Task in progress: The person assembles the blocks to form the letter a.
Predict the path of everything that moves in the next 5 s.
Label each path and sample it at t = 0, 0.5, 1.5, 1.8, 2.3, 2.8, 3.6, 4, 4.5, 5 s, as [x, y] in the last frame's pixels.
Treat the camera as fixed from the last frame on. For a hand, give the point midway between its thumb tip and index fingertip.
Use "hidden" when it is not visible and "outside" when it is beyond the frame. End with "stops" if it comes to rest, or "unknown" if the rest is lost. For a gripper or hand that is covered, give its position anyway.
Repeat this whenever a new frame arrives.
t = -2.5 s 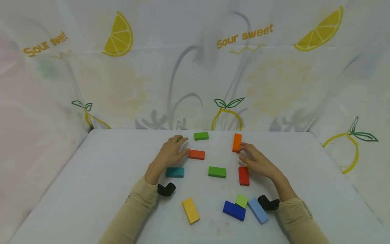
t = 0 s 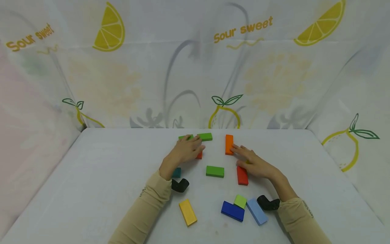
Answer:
small yellow cube: hidden hidden [250, 162] [247, 164] [240, 164] [233, 163] stops
left hand: [200, 144] [201, 145] [198, 192] [182, 186] unknown
right hand: [231, 157] [230, 157] [246, 164] [244, 165] [238, 165] [231, 161] stops

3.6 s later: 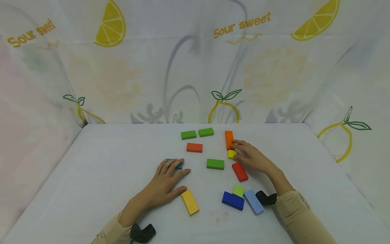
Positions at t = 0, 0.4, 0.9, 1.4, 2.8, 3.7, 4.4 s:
green rectangular block: [188, 135] [188, 135] [188, 135] [188, 135] [191, 134] [195, 133] [200, 133]
left hand: [185, 180] [185, 180] [185, 180] [185, 179] [191, 132] [196, 134] [200, 134]

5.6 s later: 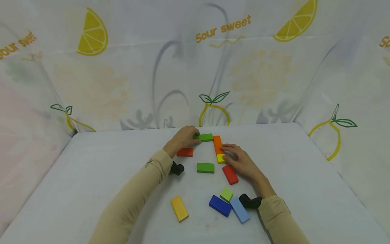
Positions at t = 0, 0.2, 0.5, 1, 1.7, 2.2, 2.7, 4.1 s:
green rectangular block: [196, 137] [195, 137] [196, 137] [196, 139] [191, 140] stops
coral red rectangular block: [185, 152] [185, 152] [185, 152] [185, 152] [185, 152] [185, 152] [185, 152] [184, 163]
left hand: [197, 139] [197, 140] [197, 140] [197, 141] [192, 137] [169, 152] [177, 160] [176, 170]

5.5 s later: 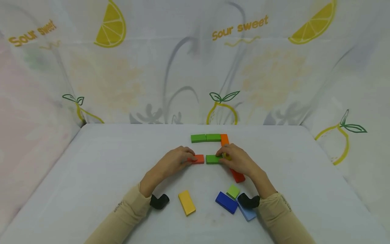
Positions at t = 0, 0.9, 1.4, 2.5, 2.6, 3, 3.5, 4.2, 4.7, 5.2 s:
left hand: [190, 163] [193, 164] [194, 164] [207, 167] [208, 167] [209, 168] [210, 171] unknown
right hand: [215, 160] [230, 161] stops

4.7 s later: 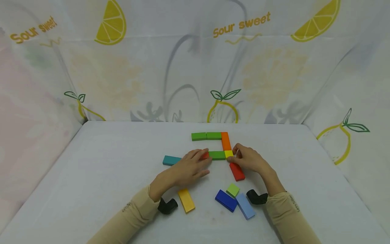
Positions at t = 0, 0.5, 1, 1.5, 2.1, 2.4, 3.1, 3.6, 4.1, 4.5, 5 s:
red rectangular block: [237, 171] [237, 171] [237, 171] [237, 171] [236, 167] [236, 168] [231, 171] [223, 172] [216, 171] [212, 174] [205, 178]
teal rectangular block: [171, 161] [171, 161] [171, 161] [171, 161] [173, 159] [178, 157] [182, 159] [185, 159] [187, 159] stops
left hand: [207, 167] [206, 166] [204, 164] [177, 152] [170, 159] [177, 157] [179, 161] [182, 162] [182, 160] stops
right hand: [228, 157] [228, 157] [229, 158] [229, 155] [233, 162] [233, 167] [229, 171] [222, 173] [213, 173] [209, 176] [202, 180]

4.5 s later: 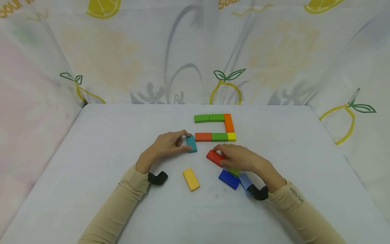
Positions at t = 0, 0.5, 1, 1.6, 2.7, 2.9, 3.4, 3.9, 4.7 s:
red rectangular block: [215, 158] [208, 162] [203, 163] stops
light blue rectangular block: [246, 183] [246, 183] [246, 183] [246, 183] [246, 183] [246, 183] [246, 183] [250, 185] [250, 166]
right hand: [213, 160] [206, 164] [201, 165] [199, 166] [200, 165] [202, 165] [226, 173] [242, 187] [248, 168]

